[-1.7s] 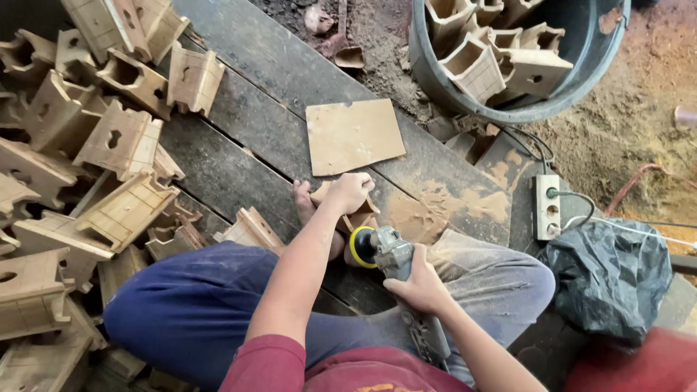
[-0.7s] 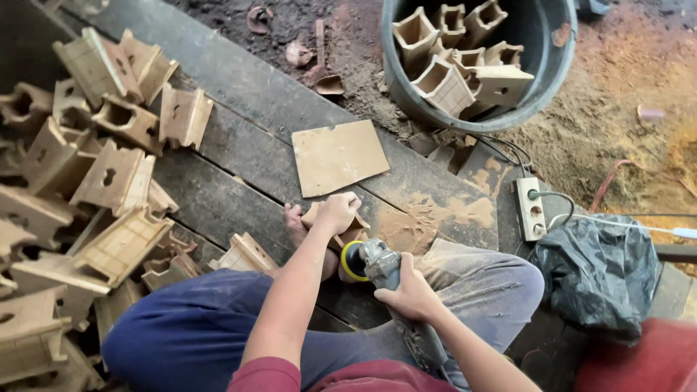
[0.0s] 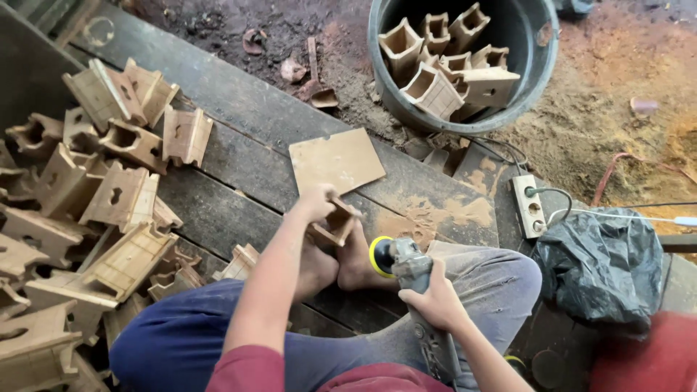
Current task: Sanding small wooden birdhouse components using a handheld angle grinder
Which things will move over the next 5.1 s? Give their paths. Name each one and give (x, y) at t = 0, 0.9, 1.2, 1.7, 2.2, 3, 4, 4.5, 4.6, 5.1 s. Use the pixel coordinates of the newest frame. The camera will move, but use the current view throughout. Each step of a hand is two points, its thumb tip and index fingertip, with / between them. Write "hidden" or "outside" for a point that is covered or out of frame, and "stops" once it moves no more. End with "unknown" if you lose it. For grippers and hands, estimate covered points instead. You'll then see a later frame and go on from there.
angle grinder with yellow sanding pad: (420, 292) (414, 288) (414, 286) (407, 276) (391, 277) (394, 279) (388, 278) stops
hollow wooden birdhouse body: (333, 222) (320, 228) (327, 229) (328, 233) stops
left hand: (327, 210)/(336, 202) (308, 234)/(298, 214) (335, 212)/(332, 205) (336, 214)/(337, 218) (338, 217)/(338, 221) (335, 216)/(337, 220) (343, 218)/(342, 222) stops
right hand: (406, 294)/(430, 266) (400, 292)/(421, 266) (401, 290)/(422, 264) (392, 281)/(413, 256) (366, 277)/(392, 249) (372, 281)/(400, 258) (365, 279)/(393, 255) (366, 279)/(394, 253) (368, 278)/(396, 254) (365, 277)/(393, 250)

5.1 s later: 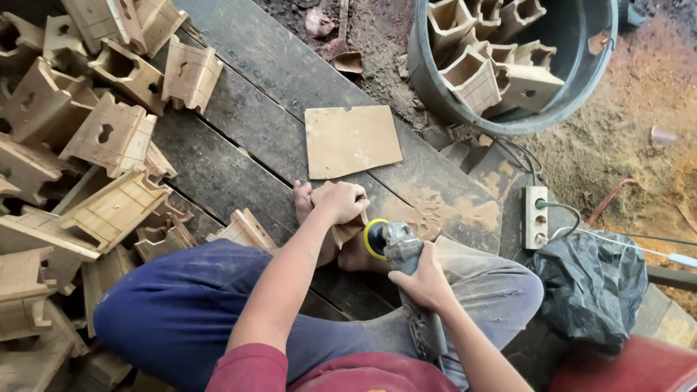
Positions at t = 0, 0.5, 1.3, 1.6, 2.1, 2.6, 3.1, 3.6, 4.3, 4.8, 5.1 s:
angle grinder with yellow sanding pad: (411, 274) (411, 275) (429, 287) (415, 284) (400, 286) (405, 286) (402, 282) stops
left hand: (366, 201)/(364, 204) (367, 203)/(366, 205) (366, 187)/(364, 187) (366, 185)/(362, 189) (372, 188)/(368, 190) (372, 188)/(368, 190) (374, 187)/(370, 192) stops
right hand: (388, 272)/(417, 247) (388, 271)/(417, 249) (416, 287)/(444, 265) (398, 285)/(420, 259) (383, 289)/(403, 258) (389, 289)/(411, 255) (377, 282)/(404, 255) (382, 281)/(410, 258) (379, 282)/(404, 256) stops

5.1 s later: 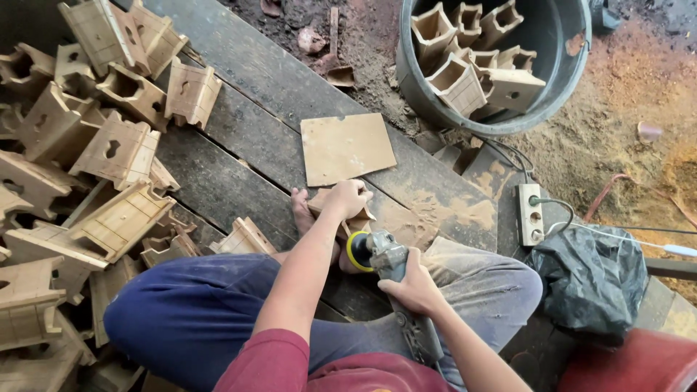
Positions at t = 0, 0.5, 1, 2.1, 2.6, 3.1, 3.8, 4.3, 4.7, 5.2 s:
angle grinder with yellow sanding pad: (400, 283) (401, 283) (442, 296) (447, 293) (412, 279) (427, 278) (456, 281) (453, 280) (452, 278) (449, 269)
hollow wooden birdhouse body: (345, 213) (345, 214) (340, 229) (362, 226) (355, 219) (355, 218) (348, 211) (346, 209) (347, 181) (340, 153)
left hand: (370, 195)/(368, 197) (369, 195)/(367, 198) (361, 208)/(359, 212) (363, 242)/(356, 211) (310, 185)/(346, 193) (358, 230)/(346, 205) (357, 210)/(335, 180) (354, 208)/(341, 181) (335, 167)/(337, 177) (314, 127)/(331, 155)
right hand: (376, 281)/(402, 255) (378, 279)/(404, 256) (429, 294)/(456, 274) (435, 292)/(459, 266) (397, 284)/(416, 256) (411, 276)/(437, 253) (444, 282)/(470, 262) (442, 281)/(466, 260) (441, 282)/(464, 262) (437, 275)/(460, 257)

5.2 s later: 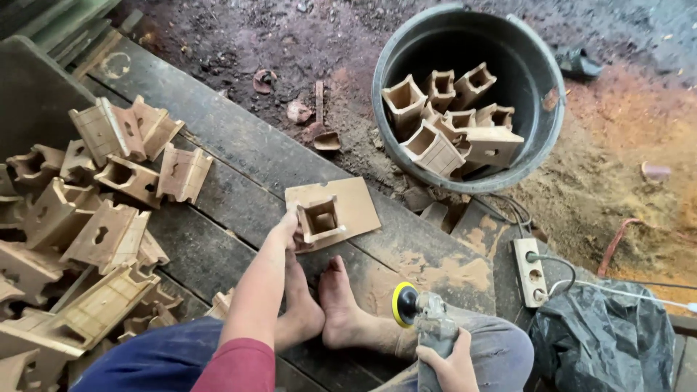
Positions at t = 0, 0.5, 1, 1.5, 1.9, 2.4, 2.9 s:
angle grinder with yellow sanding pad: (436, 343) (433, 349) (427, 350) (447, 354) (446, 353) (433, 366) (413, 342)
hollow wooden birdhouse body: (320, 221) (322, 219) (323, 222) (308, 211) (338, 281) (324, 311) (316, 301)
left hand: (292, 199)/(311, 224) (339, 231)/(328, 198) (323, 234)/(326, 195) (329, 224)/(327, 207) (313, 282)/(326, 228) (311, 306)/(317, 247) (314, 298)/(315, 261)
right hand: (422, 352)/(449, 328) (420, 354)/(447, 329) (414, 354)/(446, 328) (434, 361)/(466, 341) (433, 360)/(462, 336) (420, 372)/(451, 341) (399, 347)/(427, 313)

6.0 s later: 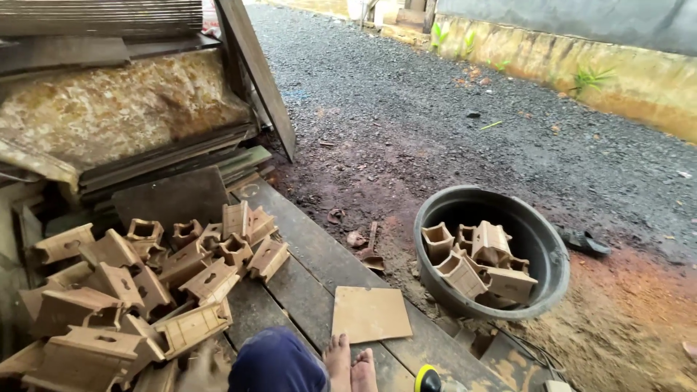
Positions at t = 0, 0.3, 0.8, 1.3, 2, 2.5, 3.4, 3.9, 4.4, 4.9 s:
angle grinder with yellow sanding pad: (431, 382) (447, 380) (449, 385) (442, 375) outside outside outside outside outside outside
hollow wooden birdhouse body: (204, 368) (247, 263) (346, 348) (360, 379) (355, 351) stops
left hand: (334, 342)/(324, 334) (240, 267)/(225, 227) (358, 336)/(355, 326) (373, 373)/(368, 345) (346, 334)/(354, 324) (367, 327)/(371, 333) (373, 328)/(373, 336) (377, 330)/(375, 337) (379, 335)/(382, 338) (379, 334)/(383, 337)
right hand: (370, 363)/(357, 365) (367, 342)/(356, 343) (378, 343)/(368, 348) outside/(332, 375) outside/(455, 391) outside/(443, 381) outside/(428, 376) outside/(425, 386) outside/(432, 384) outside/(420, 385)

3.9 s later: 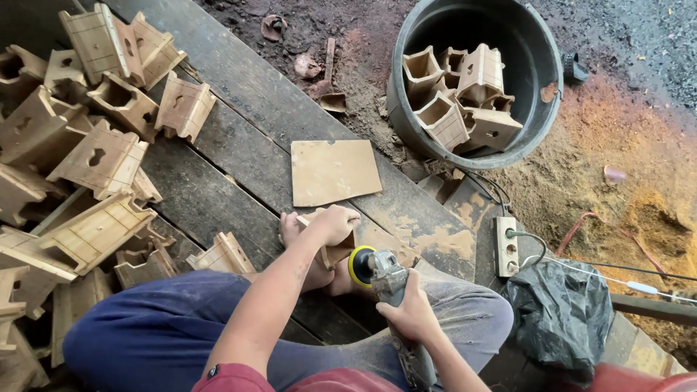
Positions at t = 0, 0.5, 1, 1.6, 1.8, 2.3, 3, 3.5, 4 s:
angle grinder with yellow sanding pad: (399, 303) (402, 299) (396, 306) (396, 307) (405, 299) (391, 310) (406, 305) (402, 303) (420, 316)
right hand: (383, 306)/(406, 276) (387, 300)/(412, 272) (372, 302)/(401, 275) (373, 304)/(402, 279) (384, 295)/(412, 273) (370, 305)/(396, 278) (384, 300)/(414, 279) (380, 302)/(409, 278) (407, 315)/(431, 290)

